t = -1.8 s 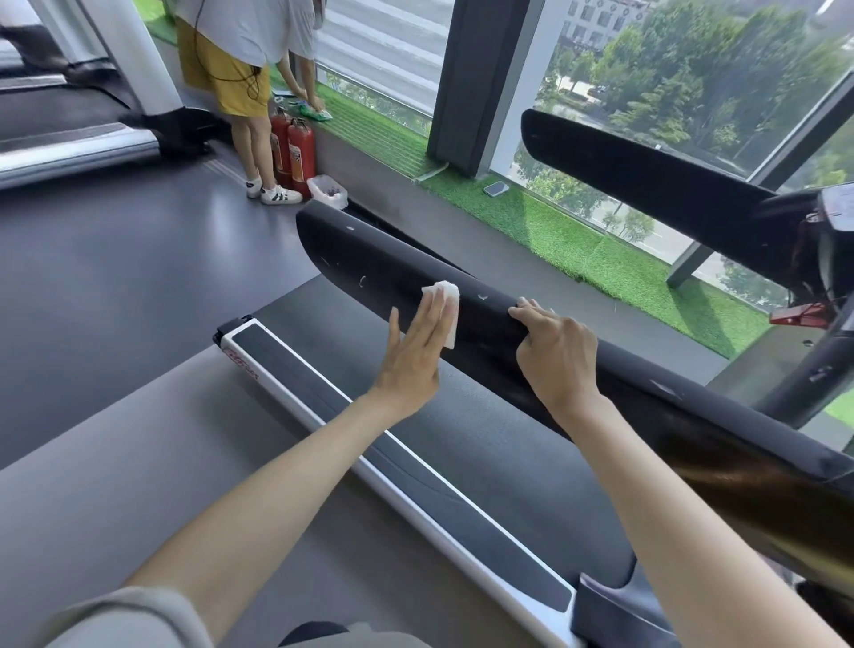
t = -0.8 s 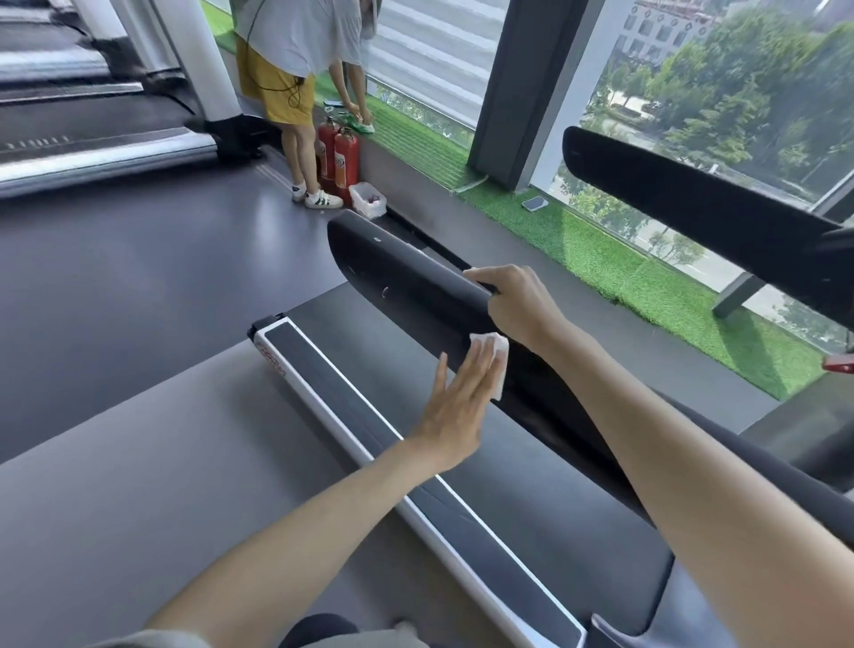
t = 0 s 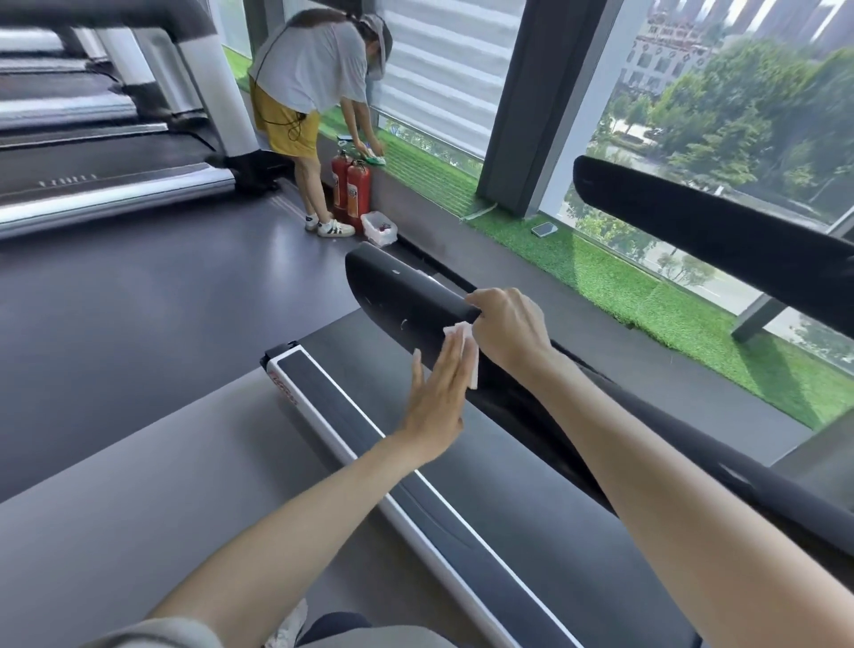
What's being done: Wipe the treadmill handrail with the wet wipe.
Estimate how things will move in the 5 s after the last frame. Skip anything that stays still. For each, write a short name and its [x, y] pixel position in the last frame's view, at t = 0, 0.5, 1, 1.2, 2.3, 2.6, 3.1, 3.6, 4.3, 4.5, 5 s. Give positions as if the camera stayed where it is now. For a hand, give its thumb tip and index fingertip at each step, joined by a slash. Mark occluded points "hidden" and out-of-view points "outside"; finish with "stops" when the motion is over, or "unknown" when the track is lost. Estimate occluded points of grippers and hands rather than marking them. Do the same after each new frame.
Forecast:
white wet wipe: [466, 347] [384, 289] [388, 295] [389, 287] [360, 270] [370, 282] [362, 277] [332, 280] [364, 298] [409, 327] [388, 315]
left hand: [445, 399]/[454, 331] [386, 341]/[373, 276] [384, 348]/[375, 281] [374, 336]/[373, 271] [365, 322]/[348, 261] [392, 292]/[367, 269] [375, 314]/[352, 269] [362, 308]/[377, 303] [349, 310]/[363, 306] [376, 323]/[376, 318] [391, 316]/[388, 315]
right hand: [487, 322]/[476, 315] [446, 315]/[435, 305] [432, 313]/[430, 308] [431, 315]/[430, 310] [421, 310]/[421, 286] [426, 316]/[421, 286] [430, 305]/[413, 270] [419, 308]/[412, 265] [434, 311]/[417, 264] [469, 323]/[452, 278] [486, 338]/[474, 290]

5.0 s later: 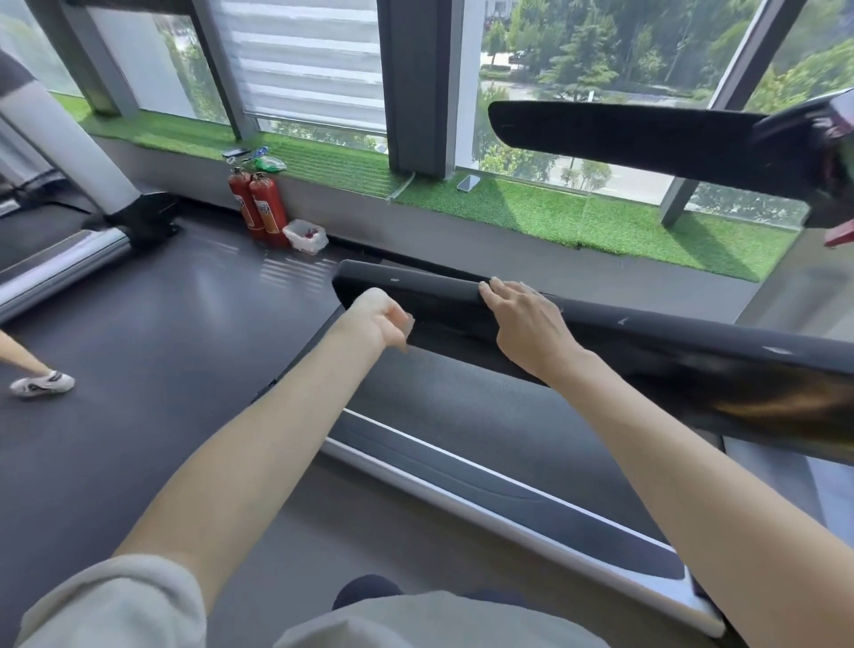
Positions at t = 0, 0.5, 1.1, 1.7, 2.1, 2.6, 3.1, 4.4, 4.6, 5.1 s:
white wet wipe: [407, 326] [453, 339] [429, 321] [468, 346] [407, 348] [394, 329] [530, 368] outside outside outside
left hand: [414, 327]/[405, 326] [457, 385]/[436, 347] [447, 378]/[418, 312] [492, 403]/[459, 339] [438, 349]/[449, 337] [386, 327]/[392, 314] [528, 376]/[499, 345] outside outside outside
right hand: [519, 314]/[487, 272] [513, 311]/[481, 274] [526, 314]/[479, 281] [530, 309]/[479, 285] [505, 310]/[479, 290] [492, 296]/[477, 295] [552, 315]/[531, 306] outside outside outside

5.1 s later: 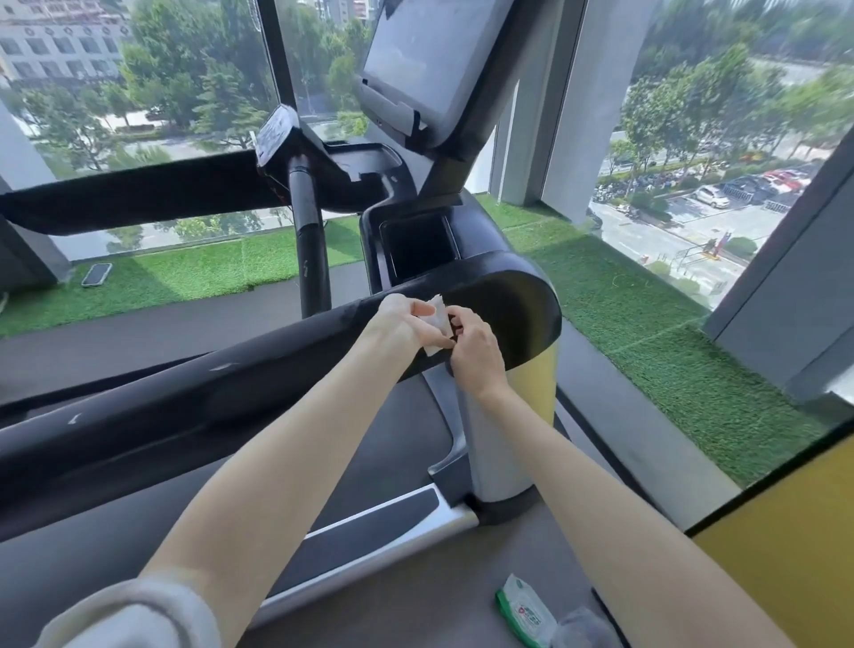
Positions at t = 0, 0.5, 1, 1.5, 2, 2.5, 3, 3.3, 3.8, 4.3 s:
white wet wipe: [438, 322] [476, 254] [436, 220] [431, 275] [460, 252] [498, 276] [429, 314] [361, 342] [285, 359] [270, 291]
left hand: [453, 329]/[429, 321] [472, 268]/[459, 272] [432, 190]/[441, 210] [430, 280]/[433, 263] [460, 253]/[463, 252] [484, 268]/[503, 271] [426, 310]/[421, 319] [341, 330]/[367, 337] [266, 335]/[279, 351] [261, 292]/[282, 277]
right hand: [454, 333]/[446, 312] [499, 287]/[480, 258] [501, 262]/[483, 253] [445, 262]/[441, 266] [482, 290]/[475, 295] [523, 303]/[519, 277] [464, 337]/[458, 304] [401, 343]/[394, 308] [357, 345]/[351, 312] [272, 278]/[285, 269]

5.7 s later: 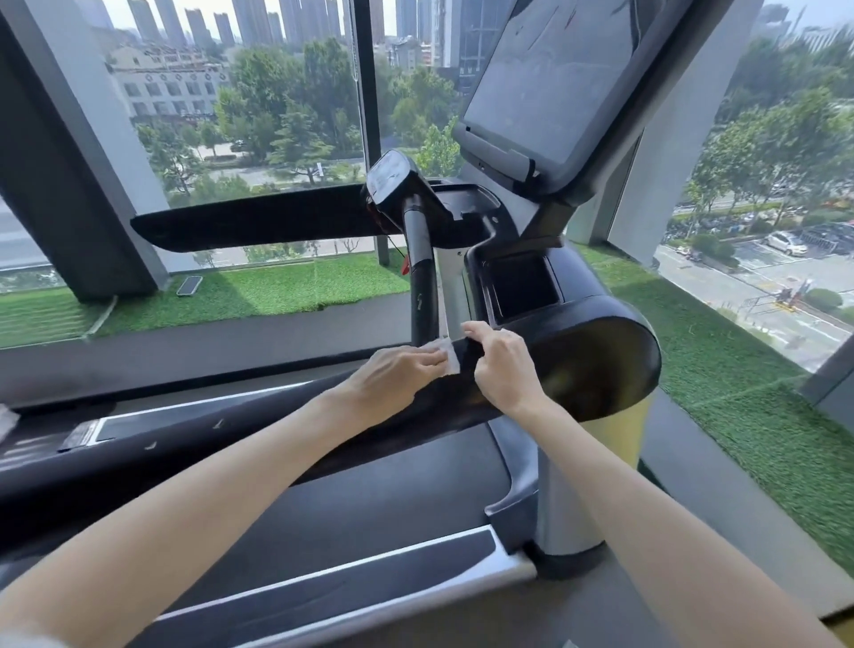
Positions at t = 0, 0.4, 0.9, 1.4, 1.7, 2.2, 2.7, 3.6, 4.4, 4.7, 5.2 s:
white wet wipe: [444, 355] [465, 347] [431, 354] [414, 362] [302, 381] [283, 388] [312, 374] [352, 380] [360, 302] [447, 341] [403, 373]
left hand: [399, 372]/[445, 363] [435, 387]/[458, 356] [418, 419]/[435, 369] [409, 423]/[421, 371] [296, 422]/[313, 381] [279, 437]/[292, 391] [311, 421]/[319, 379] [338, 390]/[341, 348] [364, 307]/[367, 297] [433, 333]/[447, 344] [390, 360]/[406, 383]
right hand: [491, 357]/[468, 323] [497, 359]/[467, 304] [491, 371]/[455, 319] [481, 368]/[449, 325] [467, 369]/[441, 330] [450, 379]/[419, 341] [426, 374]/[384, 332] [415, 355]/[380, 328] [383, 291]/[380, 293] [460, 362]/[472, 329] [397, 371]/[419, 338]

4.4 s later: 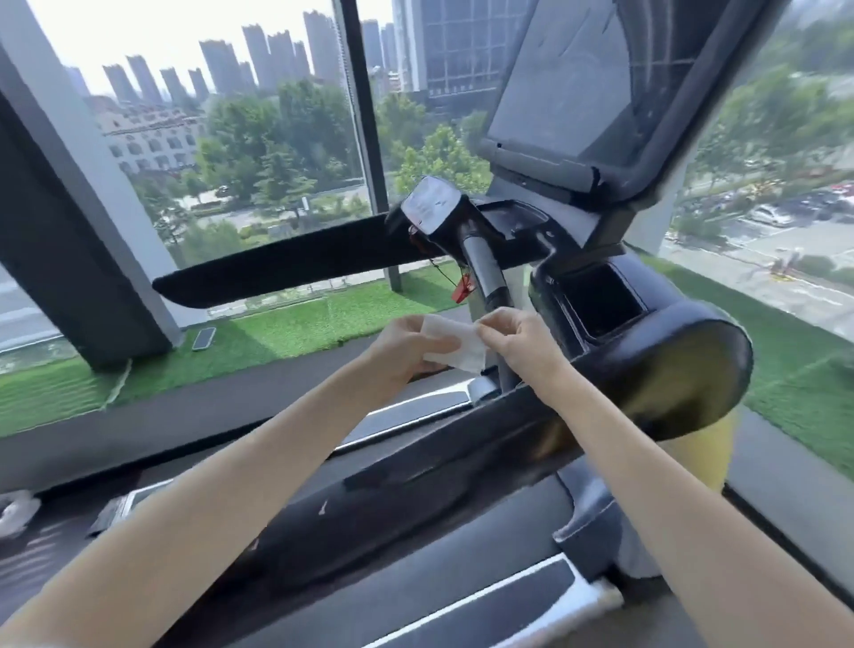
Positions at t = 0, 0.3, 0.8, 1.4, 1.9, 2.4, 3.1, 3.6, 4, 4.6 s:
white wet wipe: [454, 343] [560, 376] [511, 416] [399, 463] [208, 431] [13, 518] outside [152, 348] [199, 317] [383, 430]
left hand: [459, 348]/[461, 337] [540, 368]/[562, 379] [494, 404]/[515, 427] [380, 440]/[397, 465] [199, 431]/[217, 418] outside/[26, 498] outside [152, 342]/[172, 347] [199, 318]/[202, 316] [381, 408]/[391, 425]
right hand: [476, 328]/[473, 330] [577, 397]/[580, 358] [506, 415]/[523, 376] [394, 477]/[416, 422] [236, 554]/[255, 486] [28, 593]/[58, 540] outside [146, 353]/[163, 353] [206, 328]/[200, 327] [261, 514]/[281, 537]

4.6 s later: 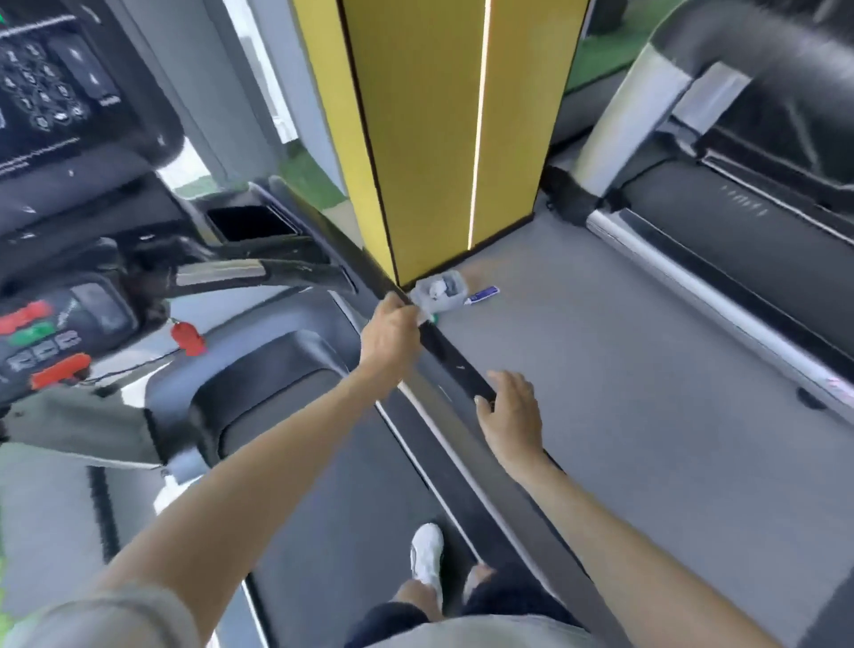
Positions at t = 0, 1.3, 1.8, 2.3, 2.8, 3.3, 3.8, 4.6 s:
white wet wipe: [420, 315] [458, 359] [466, 369] [488, 380] [499, 393] [507, 403] [522, 435] hidden
left hand: [406, 319]/[411, 318] [436, 374]/[452, 360] [443, 390]/[462, 379] [466, 402]/[479, 393] [474, 415]/[489, 410] [480, 425]/[495, 417] [488, 449]/[512, 445] [475, 392]/[484, 382]
right hand: [482, 400]/[489, 379] [498, 450]/[511, 428] [497, 451]/[511, 431] [499, 454]/[516, 427] [537, 507]/[530, 452] [542, 512]/[538, 461] [539, 517]/[536, 463] [552, 547]/[555, 492]

